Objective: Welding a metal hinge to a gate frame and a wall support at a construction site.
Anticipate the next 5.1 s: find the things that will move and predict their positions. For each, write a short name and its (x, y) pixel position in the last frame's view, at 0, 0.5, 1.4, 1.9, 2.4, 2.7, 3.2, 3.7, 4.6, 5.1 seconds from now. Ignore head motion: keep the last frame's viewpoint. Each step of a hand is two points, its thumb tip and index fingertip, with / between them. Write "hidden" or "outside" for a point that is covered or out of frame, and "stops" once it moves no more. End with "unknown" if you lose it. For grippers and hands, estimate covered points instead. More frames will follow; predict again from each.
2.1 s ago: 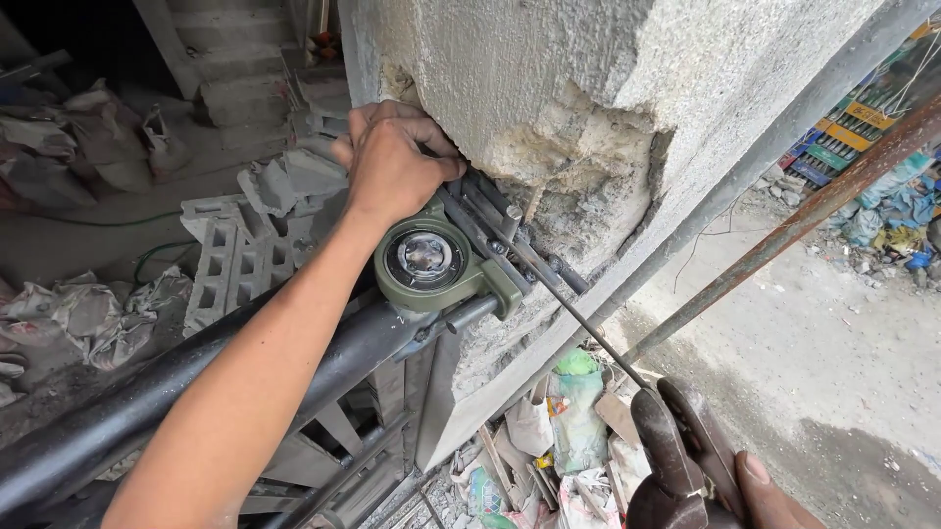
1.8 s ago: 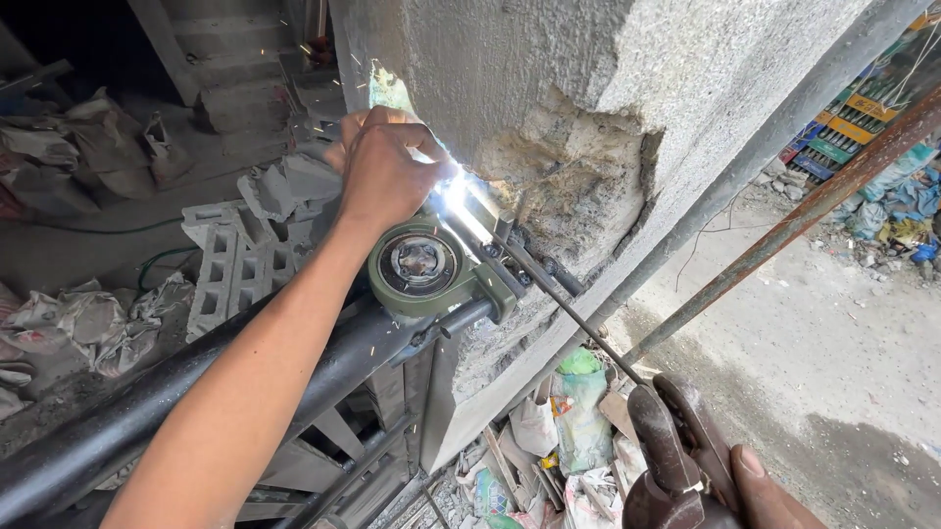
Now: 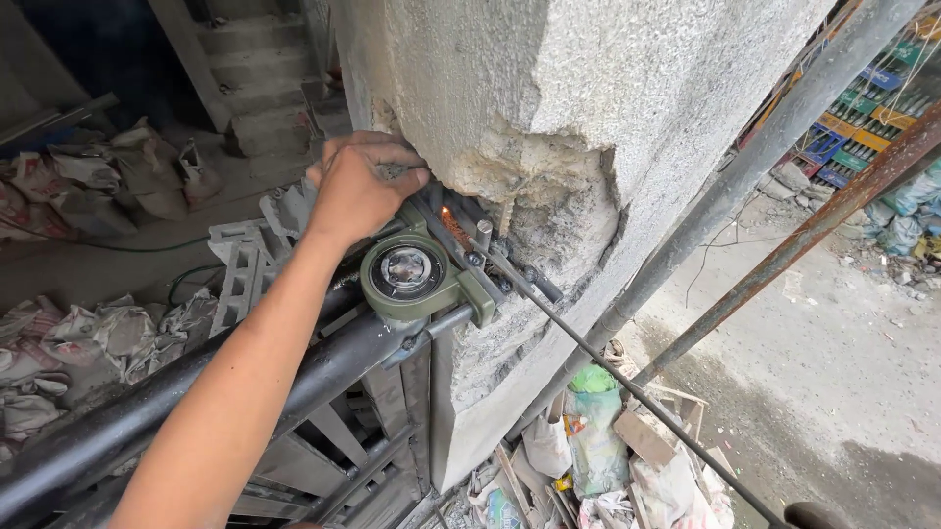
brown electrode holder with welding rod: hidden (678, 474) (670, 438) (666, 433) (659, 432) (656, 433) (649, 431) (646, 425) (642, 421) (639, 420)
left hand: (418, 180)/(419, 168) (214, 320)/(181, 294) (246, 321)/(224, 305) (220, 313)/(204, 307) (229, 314)/(207, 307) (231, 318)/(208, 307) stops

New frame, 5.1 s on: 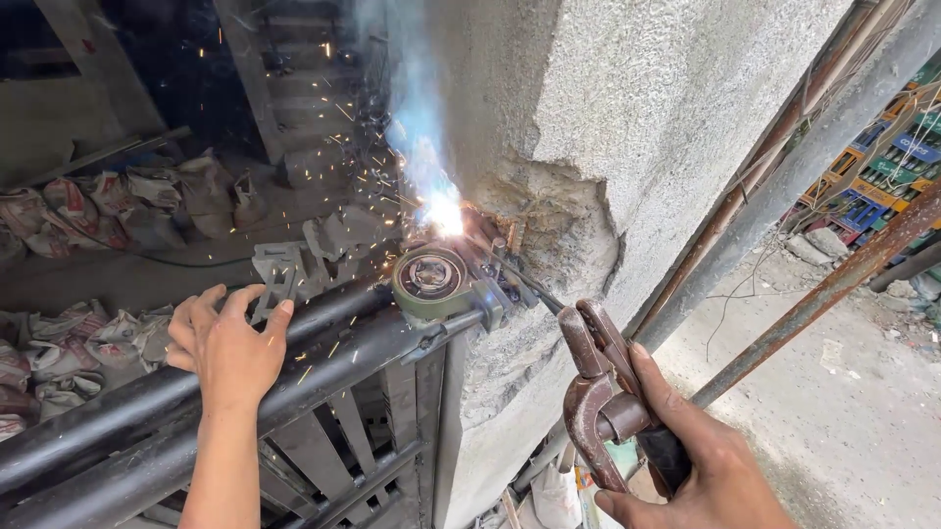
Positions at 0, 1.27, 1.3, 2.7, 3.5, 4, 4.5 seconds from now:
brown electrode holder with welding rod: (622, 414) (613, 411) (613, 410) (608, 404) (602, 398) (602, 397) (679, 461)
left hand: (287, 306)/(268, 296) (287, 307)/(268, 298) (287, 307)/(269, 298) (287, 307)/(268, 295) (287, 306)/(266, 297) (286, 306)/(268, 296) (238, 300)/(246, 287)
right hand: (609, 495)/(635, 347) (600, 487)/(629, 345) (599, 486)/(629, 345) (596, 479)/(625, 342) (589, 474)/(620, 336) (589, 472)/(619, 336) (676, 483)/(699, 386)

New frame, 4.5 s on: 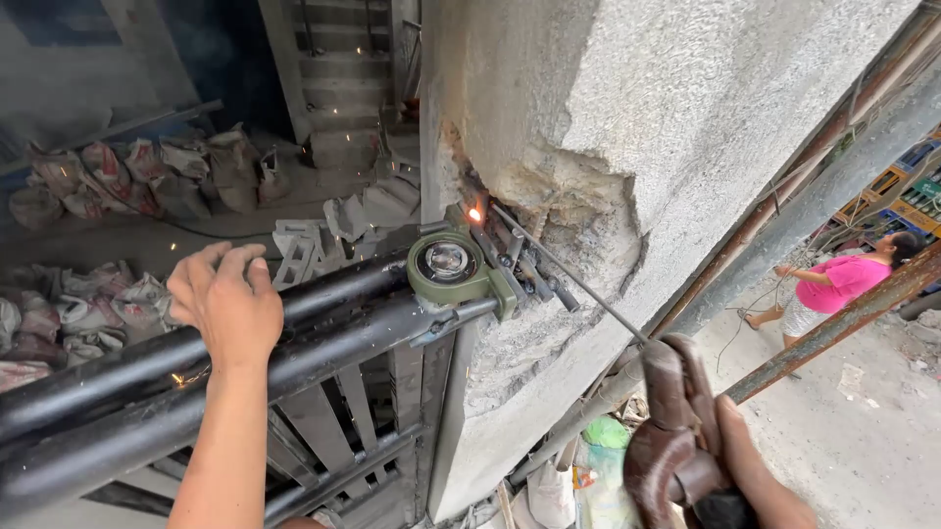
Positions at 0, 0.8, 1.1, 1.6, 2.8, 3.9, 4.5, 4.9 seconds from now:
brown electrode holder with welding rod: (684, 467) (691, 383) (663, 363) (651, 363) (644, 365) (640, 367) (632, 365) (630, 363)
left hand: (257, 268)/(265, 256) (266, 271)/(262, 265) (271, 273)/(263, 266) (272, 270)/(265, 270) (273, 271)/(268, 270) (339, 281)/(321, 277) (337, 273)/(318, 275) (338, 271)/(316, 273)
right hand: (678, 489)/(711, 393) (664, 450)/(709, 318) (639, 424)/(678, 298) (628, 418)/(661, 294) (622, 420)/(659, 298) (614, 426)/(660, 307) (603, 414)/(647, 299) (603, 410)/(647, 297)

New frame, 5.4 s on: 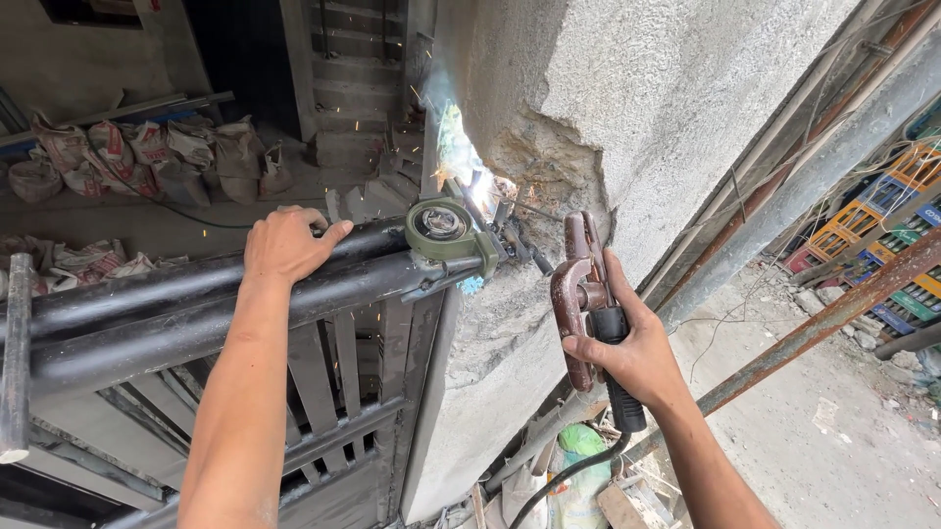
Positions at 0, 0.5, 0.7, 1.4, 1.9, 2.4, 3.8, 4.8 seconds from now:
brown electrode holder with welding rod: (591, 304) (587, 303) (587, 302) (585, 300) (583, 298) (585, 294) (578, 292) (576, 291)
right hand: (563, 344)/(610, 255) (566, 339)/(608, 254) (565, 337)/(607, 255) (562, 337)/(604, 253) (561, 334)/(600, 250) (564, 331)/(604, 247) (555, 330)/(593, 244) (553, 334)/(590, 252)

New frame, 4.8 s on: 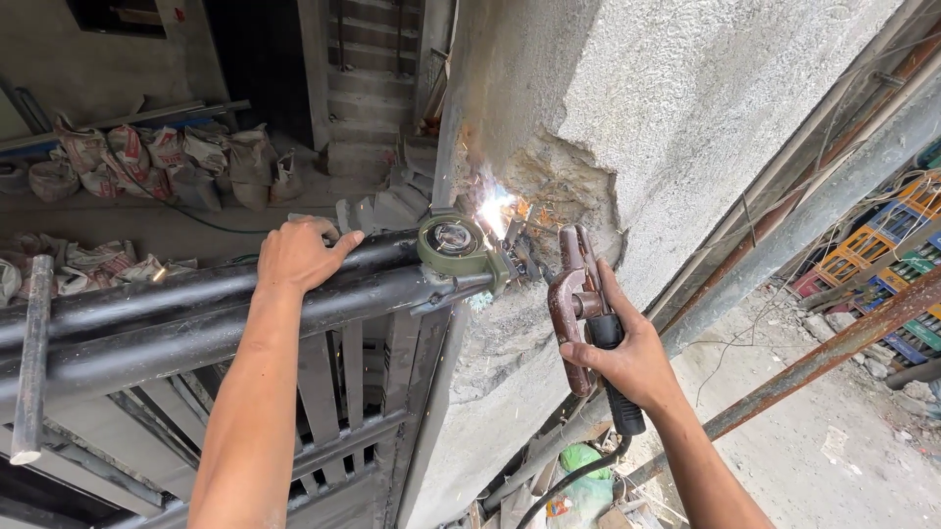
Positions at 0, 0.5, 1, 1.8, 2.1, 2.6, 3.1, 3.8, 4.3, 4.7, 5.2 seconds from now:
brown electrode holder with welding rod: (587, 312) (586, 311) (583, 311) (578, 306) (579, 308) (576, 304) (575, 301) (574, 302) (632, 388) (611, 373) (605, 369)
right hand: (563, 355)/(601, 273) (562, 354)/(599, 273) (556, 350)/(596, 268) (553, 344)/(592, 262) (553, 349)/(593, 269) (551, 338)/(590, 259) (549, 336)/(587, 259) (547, 339)/(588, 259) (602, 434)/(658, 337) (583, 415)/(631, 323) (577, 412)/(623, 320)

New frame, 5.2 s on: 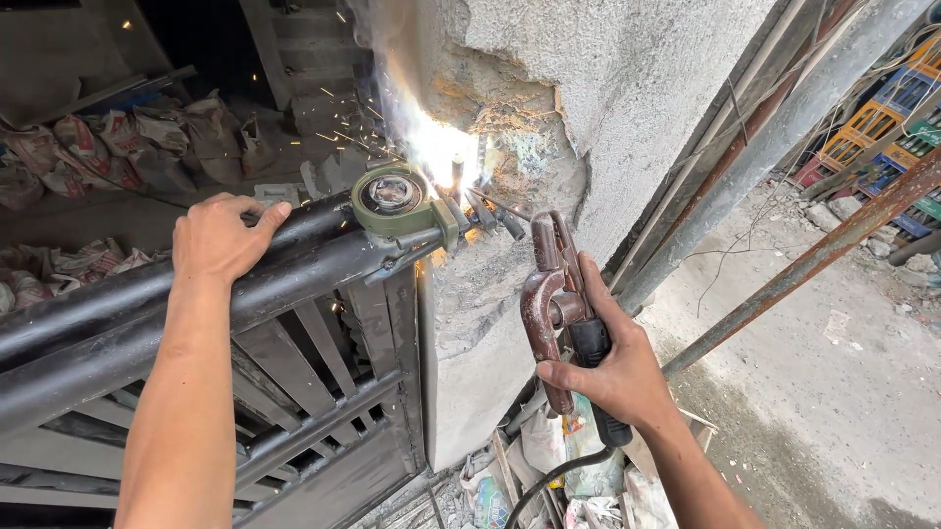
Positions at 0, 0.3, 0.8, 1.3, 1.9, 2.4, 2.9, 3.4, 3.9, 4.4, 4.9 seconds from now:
brown electrode holder with welding rod: (569, 316) (569, 316) (568, 315) (566, 315) (563, 311) (560, 309) (559, 309) (558, 306) (556, 307) (551, 307) (548, 306)
right hand: (542, 367)/(586, 257) (542, 368)/(585, 257) (542, 368)/(586, 257) (542, 369)/(586, 258) (536, 367)/(581, 257) (532, 367)/(578, 256) (535, 358)/(577, 249) (533, 355)/(577, 248) (528, 356)/(573, 247) stops

